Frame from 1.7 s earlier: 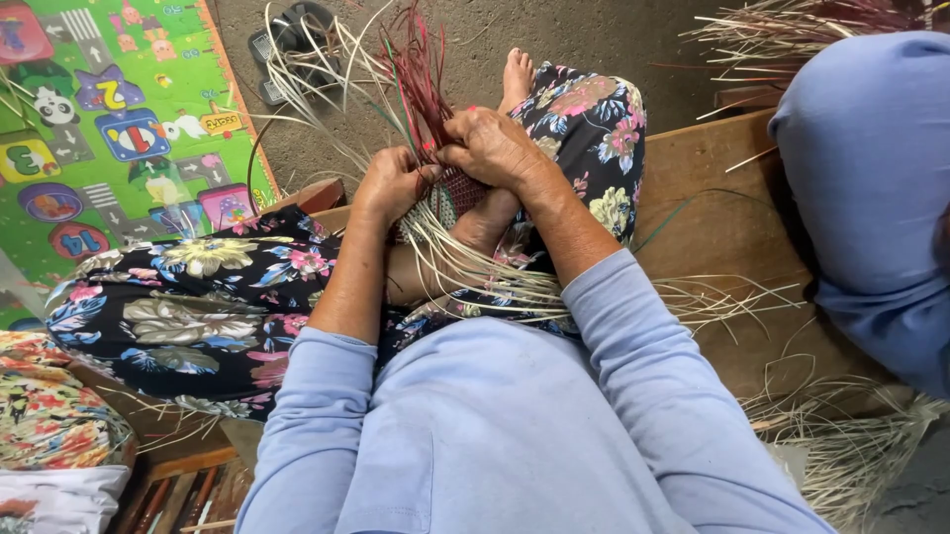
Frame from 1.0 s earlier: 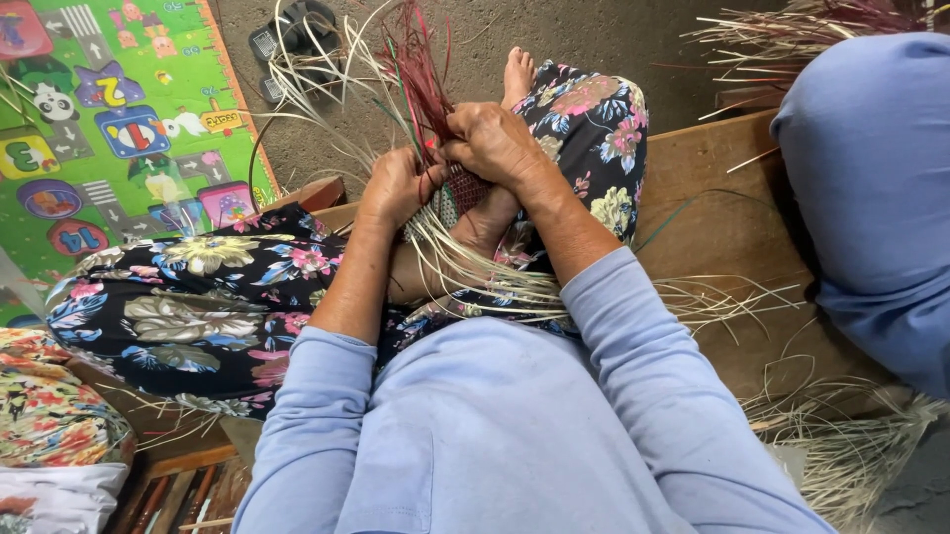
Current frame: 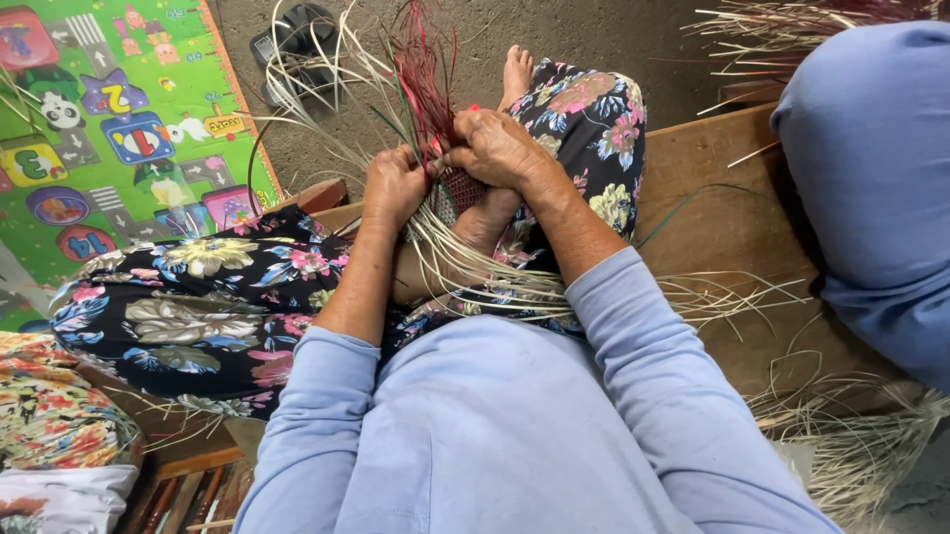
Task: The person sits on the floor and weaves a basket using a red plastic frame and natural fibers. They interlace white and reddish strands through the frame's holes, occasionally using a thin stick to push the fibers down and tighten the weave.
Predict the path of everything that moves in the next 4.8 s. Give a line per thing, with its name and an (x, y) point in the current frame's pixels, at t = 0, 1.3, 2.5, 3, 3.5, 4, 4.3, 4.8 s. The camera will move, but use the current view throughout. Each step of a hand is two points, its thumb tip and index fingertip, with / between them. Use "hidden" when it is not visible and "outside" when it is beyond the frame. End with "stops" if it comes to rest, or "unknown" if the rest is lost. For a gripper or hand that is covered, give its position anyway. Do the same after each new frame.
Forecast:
left hand: (448, 163)/(431, 173) (448, 157)/(420, 172) (465, 157)/(443, 167) (448, 156)/(423, 181) (464, 148)/(438, 172) (464, 149)/(434, 173) (449, 160)/(430, 179) (465, 151)/(437, 176)
right hand: (447, 154)/(450, 148) (444, 148)/(453, 145) (450, 139)/(460, 142) (459, 149)/(455, 145) (463, 156)/(468, 146) stops

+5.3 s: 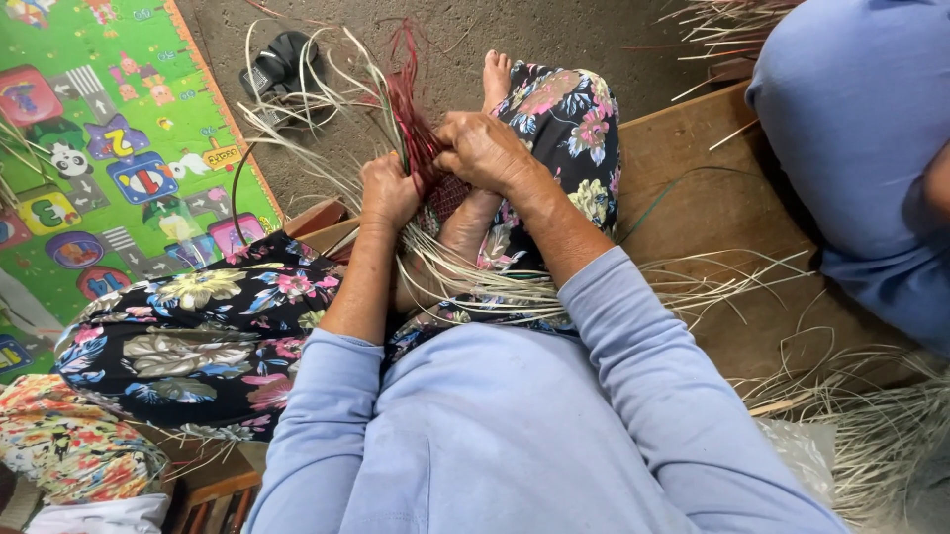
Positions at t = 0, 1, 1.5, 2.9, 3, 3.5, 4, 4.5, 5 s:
left hand: (429, 171)/(411, 182) (438, 167)/(419, 183) (428, 168)/(421, 179) (441, 165)/(426, 182) (442, 161)/(419, 185) (431, 166)/(426, 182) (442, 166)/(436, 179) (437, 152)/(426, 173) (432, 170)/(441, 169)
right hand: (442, 157)/(448, 157) (432, 150)/(428, 147) (446, 178)/(444, 161) (440, 146)/(445, 144) (437, 146)/(442, 148) (438, 158)/(438, 151) (445, 156)/(443, 155) (449, 150)/(457, 149) (452, 174)/(455, 167)

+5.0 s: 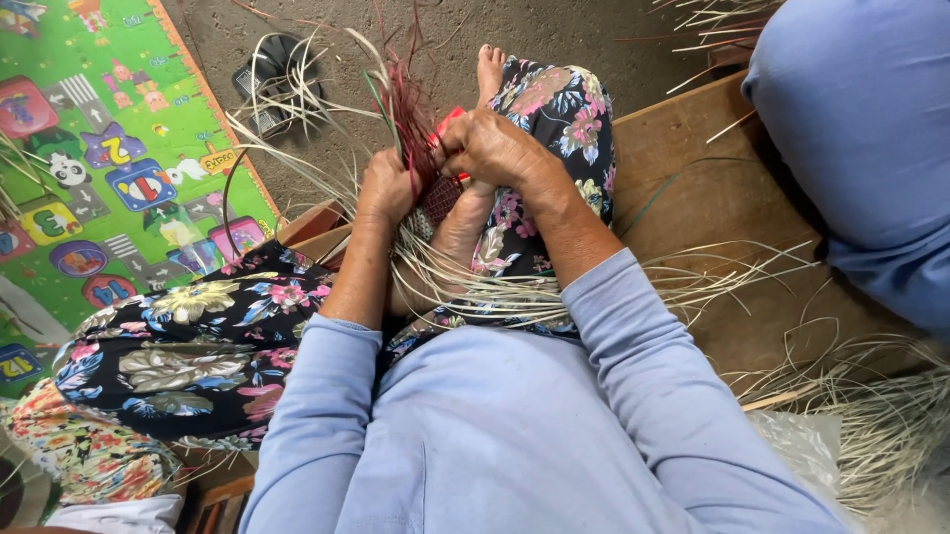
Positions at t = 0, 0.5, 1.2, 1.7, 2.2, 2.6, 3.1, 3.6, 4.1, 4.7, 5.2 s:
woven fiber basket on red plastic frame: (436, 197) (439, 195) (433, 197) (434, 201) (390, 222) (386, 237) stops
bunch of dark red fiber strands: (405, 119) (403, 119) (407, 121) (402, 117) (365, 104) (373, 111) (408, 121) (467, 112) (463, 217) (470, 243) (489, 238)
left hand: (425, 170)/(434, 168) (434, 153)/(419, 175) (428, 172)/(436, 171) (415, 180)/(413, 172) (373, 123)/(364, 141) (358, 73)/(360, 102) (381, 48)/(370, 82) outside (331, 4)/outside (273, 24)/(242, 26) (219, 56)/(189, 77)
right hand: (445, 174)/(447, 167) (431, 141)/(432, 133) (453, 173)/(446, 168) (433, 131)/(432, 138) (347, 188)/(377, 108) (424, 236)/(413, 226) (414, 237)/(413, 232) (532, 296)/(508, 272) (580, 393)/(558, 357) (676, 374)/(668, 384) (708, 337)/(738, 359)

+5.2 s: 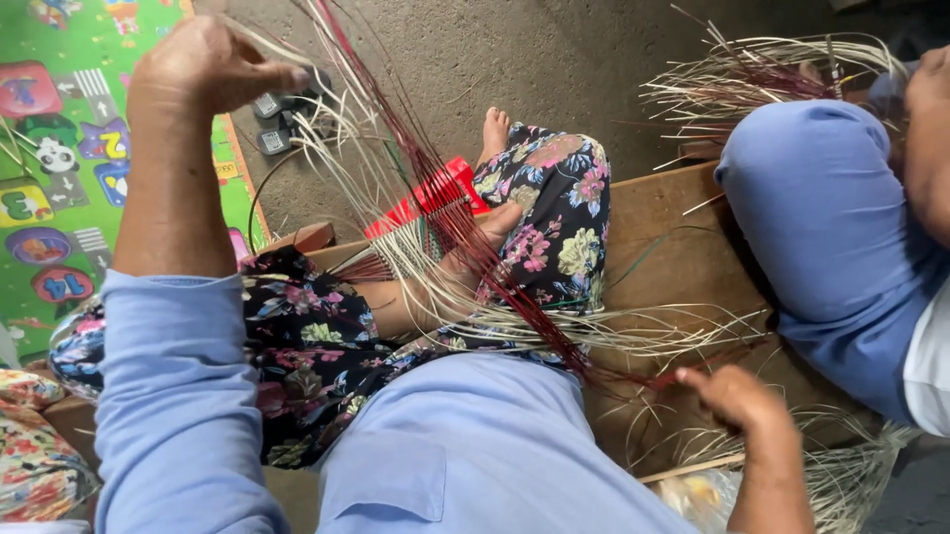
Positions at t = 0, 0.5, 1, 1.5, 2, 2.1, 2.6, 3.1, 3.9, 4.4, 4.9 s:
woven fiber basket on red plastic frame: (432, 220) (432, 220) (420, 204) (429, 205) (435, 203) (435, 202) (434, 202) (435, 198) (431, 198) (433, 205) (426, 205)
bunch of dark red fiber strands: (482, 264) (467, 247) (456, 229) (463, 227) (462, 226) (462, 225) (460, 227) (459, 224) (457, 235) stops
right hand: (675, 370)/(700, 395) (466, 189)/(461, 153) (427, 199)/(408, 166) (425, 185)/(408, 151) (432, 177)/(414, 142) (433, 178)/(416, 142) (436, 172)/(421, 138) (444, 177)/(437, 160) (446, 154)/(442, 135) (449, 165)/(439, 162) (447, 171)/(441, 160)

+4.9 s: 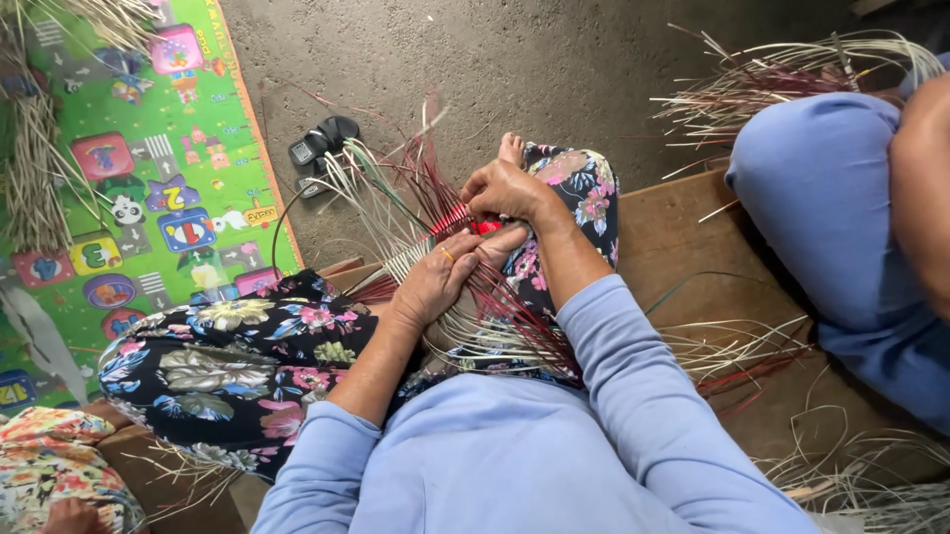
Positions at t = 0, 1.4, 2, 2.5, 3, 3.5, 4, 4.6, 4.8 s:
woven fiber basket on red plastic frame: (445, 240) (441, 233) (453, 233) (460, 235) (461, 248) (460, 248) (461, 251) (461, 226) (463, 228)
thin dark fiber strand: hidden hidden (522, 191) (546, 128) (471, 210) (465, 210) (459, 210) (552, 153) (600, 135)
left hand: (472, 256)/(485, 251) (470, 243)/(484, 238) (471, 247)/(482, 239) (461, 231)/(470, 222) (478, 222)/(474, 221) (477, 224)/(470, 218) (458, 209)/(450, 215) (474, 214)/(454, 200) (480, 216)/(470, 210)
right hand: (470, 209)/(464, 199) (467, 192)/(462, 176) (585, 102)/(585, 111) (567, 70)/(607, 33) (467, 209)/(471, 209) (449, 234)/(446, 233) (466, 205)/(472, 215) (667, 83)/(655, 76) (778, 31)/(759, 46)

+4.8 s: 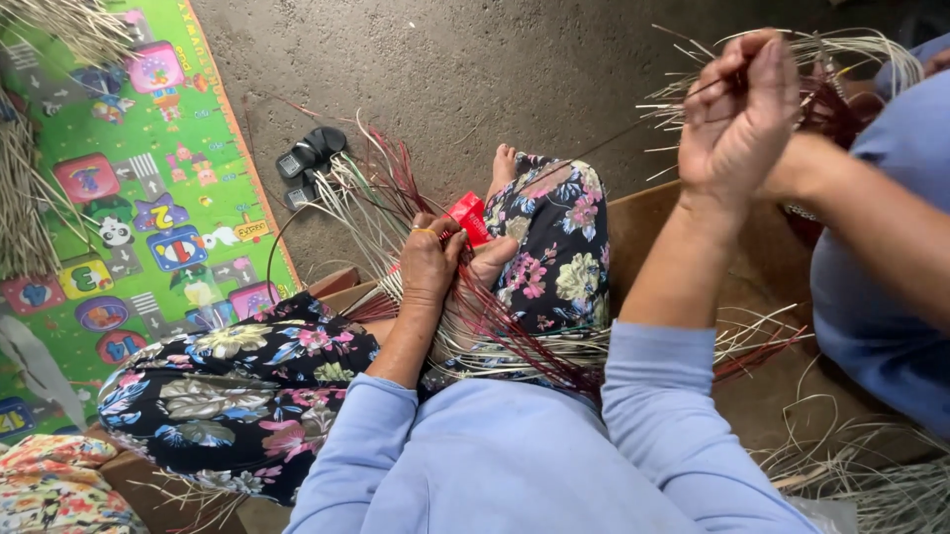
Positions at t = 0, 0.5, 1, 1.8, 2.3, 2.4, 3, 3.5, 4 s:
woven fiber basket on red plastic frame: (448, 246) (452, 251) (453, 244) (452, 258) (447, 247) (448, 248) (451, 254) (441, 240) (421, 245)
bunch of dark red fiber strands: (473, 285) (471, 283) (474, 282) (472, 287) (473, 289) (475, 290) (471, 285) (465, 276) (450, 264)
thin dark fiber strand: (579, 154) (457, 210) (498, 188) (443, 217) (519, 183) (548, 170) (458, 215) (499, 177) (409, 230)
left hand: (464, 233)/(454, 227) (448, 219)/(443, 223) (456, 225)/(439, 222) (439, 221)/(435, 224) (459, 234)/(443, 224) (462, 236)/(451, 226) (441, 213)/(436, 220) (433, 204)/(429, 213) (378, 258)/(375, 260)
right hand: (751, 54)/(733, 67) (443, 202)/(462, 209) (565, 115)/(558, 122) (453, 218)/(460, 230) (615, 104)/(603, 111) (682, 87)/(667, 88) (451, 205)/(458, 214) (597, 98)/(587, 104) (434, 193)/(434, 183)

